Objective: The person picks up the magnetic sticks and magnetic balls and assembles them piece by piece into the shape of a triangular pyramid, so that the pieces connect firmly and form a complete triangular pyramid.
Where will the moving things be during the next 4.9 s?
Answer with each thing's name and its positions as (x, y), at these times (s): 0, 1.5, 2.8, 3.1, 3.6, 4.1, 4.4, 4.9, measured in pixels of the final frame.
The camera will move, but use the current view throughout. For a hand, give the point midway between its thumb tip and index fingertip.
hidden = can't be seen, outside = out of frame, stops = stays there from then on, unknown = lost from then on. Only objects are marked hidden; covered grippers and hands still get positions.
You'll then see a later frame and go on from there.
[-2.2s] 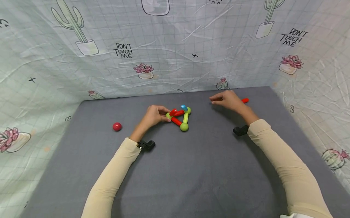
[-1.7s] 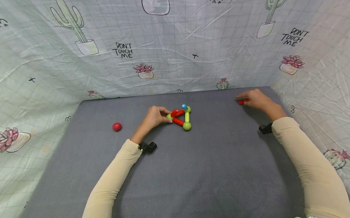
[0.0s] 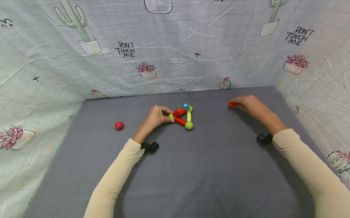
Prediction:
red magnetic stick: (233, 105) (217, 111) (202, 114) (197, 115) (189, 117) stops
right hand: (232, 105) (216, 112) (201, 115) (196, 117) (188, 119) (186, 118) (185, 117) (190, 108)

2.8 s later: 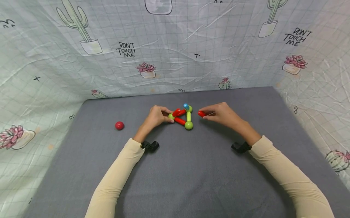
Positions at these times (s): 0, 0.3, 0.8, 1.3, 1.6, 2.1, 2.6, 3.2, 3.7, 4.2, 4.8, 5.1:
red magnetic stick: (202, 114) (196, 115) (189, 117) (187, 117) (186, 116) (186, 116) (185, 117) (184, 119) (181, 121) (178, 121) (174, 116) (174, 114)
right hand: (201, 115) (196, 116) (188, 118) (186, 118) (185, 117) (190, 108) (186, 109) (188, 112) (189, 116) (189, 119) stops

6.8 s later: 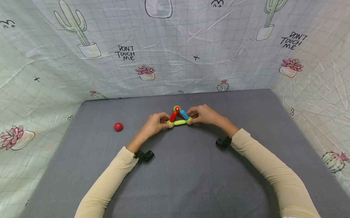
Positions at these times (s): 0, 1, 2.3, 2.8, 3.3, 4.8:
red magnetic ball: (118, 127) (118, 127) (119, 127) (120, 126) (122, 122) (161, 111)
left hand: (171, 123) (168, 122) (118, 127) (119, 126) (121, 123) (161, 112)

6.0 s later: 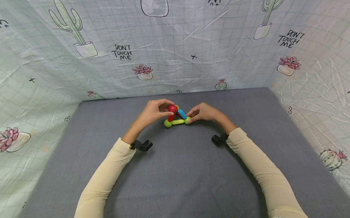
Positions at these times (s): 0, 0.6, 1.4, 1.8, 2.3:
left hand: (173, 109) (177, 109) (176, 108) (170, 114) (169, 125)

